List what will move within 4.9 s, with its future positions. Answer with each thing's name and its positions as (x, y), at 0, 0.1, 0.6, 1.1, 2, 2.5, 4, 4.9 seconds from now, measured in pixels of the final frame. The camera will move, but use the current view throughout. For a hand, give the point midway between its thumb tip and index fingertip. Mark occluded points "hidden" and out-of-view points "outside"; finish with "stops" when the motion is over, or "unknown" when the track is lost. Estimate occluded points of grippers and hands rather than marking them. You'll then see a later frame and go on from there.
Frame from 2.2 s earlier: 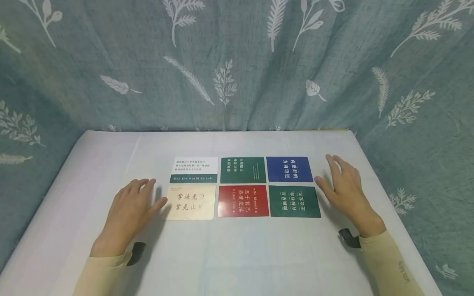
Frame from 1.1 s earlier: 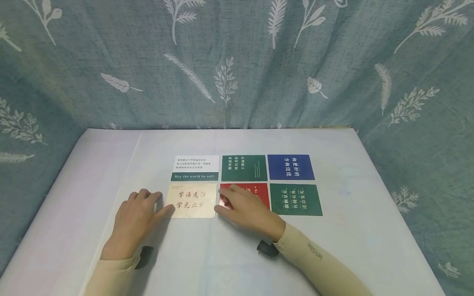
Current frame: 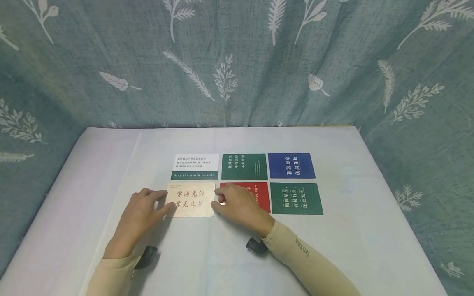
cream postcard with red calligraphy: (190, 200) (190, 199) (190, 195) (189, 189) (189, 192) (187, 193) (190, 191) (189, 196)
left hand: (165, 198) (165, 198) (163, 191) (157, 184) (158, 189) (156, 193) (156, 193) (157, 197)
right hand: (210, 201) (210, 201) (210, 195) (211, 185) (212, 187) (210, 189) (213, 188) (211, 193)

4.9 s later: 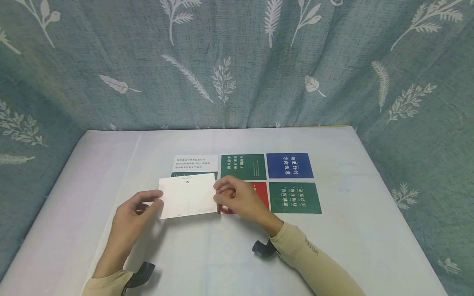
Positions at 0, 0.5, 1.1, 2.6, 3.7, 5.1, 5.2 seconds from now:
left hand: (157, 197) (154, 196) (153, 194) (162, 196) (159, 195) (212, 197) (213, 197)
right hand: (210, 193) (210, 193) (205, 197) (209, 205) (210, 188) (261, 193) (260, 194)

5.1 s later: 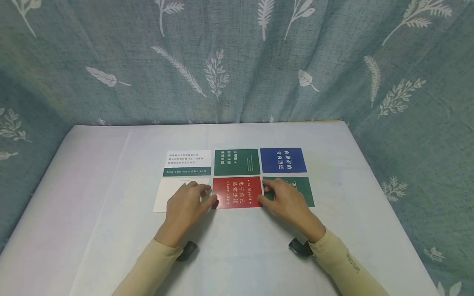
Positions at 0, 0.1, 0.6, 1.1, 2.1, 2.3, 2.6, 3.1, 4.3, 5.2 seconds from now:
red postcard with white text: (237, 192) (237, 192) (237, 192) (237, 192) (238, 182) stops
left hand: (206, 193) (206, 193) (207, 195) (209, 195) (208, 182) (209, 183) (207, 183) (206, 183) (209, 188) (209, 187)
right hand: (254, 189) (254, 189) (252, 190) (252, 189) (255, 179) (256, 179) (256, 179) (255, 179) stops

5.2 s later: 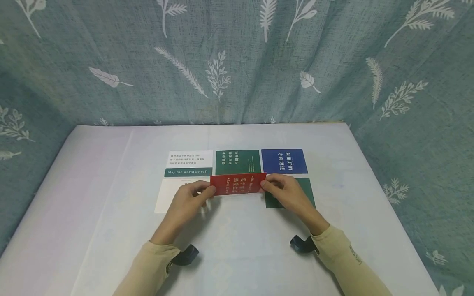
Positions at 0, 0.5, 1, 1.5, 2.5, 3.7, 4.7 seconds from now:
red postcard with white text: (238, 184) (239, 182) (239, 185) (238, 188) (237, 183) (237, 191) (236, 194)

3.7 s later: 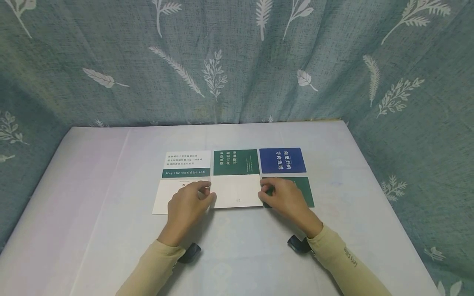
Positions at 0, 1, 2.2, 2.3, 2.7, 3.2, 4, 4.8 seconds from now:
left hand: (205, 189) (205, 193) (205, 187) (206, 185) (222, 181) (248, 185) (257, 192) (257, 193)
right hand: (254, 188) (254, 191) (261, 183) (264, 181) (283, 180) (303, 184) (305, 191) (304, 191)

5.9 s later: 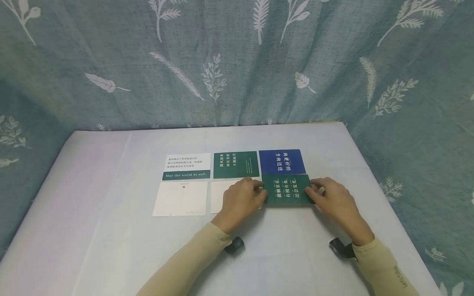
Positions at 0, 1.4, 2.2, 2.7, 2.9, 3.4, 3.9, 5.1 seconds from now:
left hand: (257, 188) (255, 183) (253, 183) (252, 182) (252, 182) (250, 178) stops

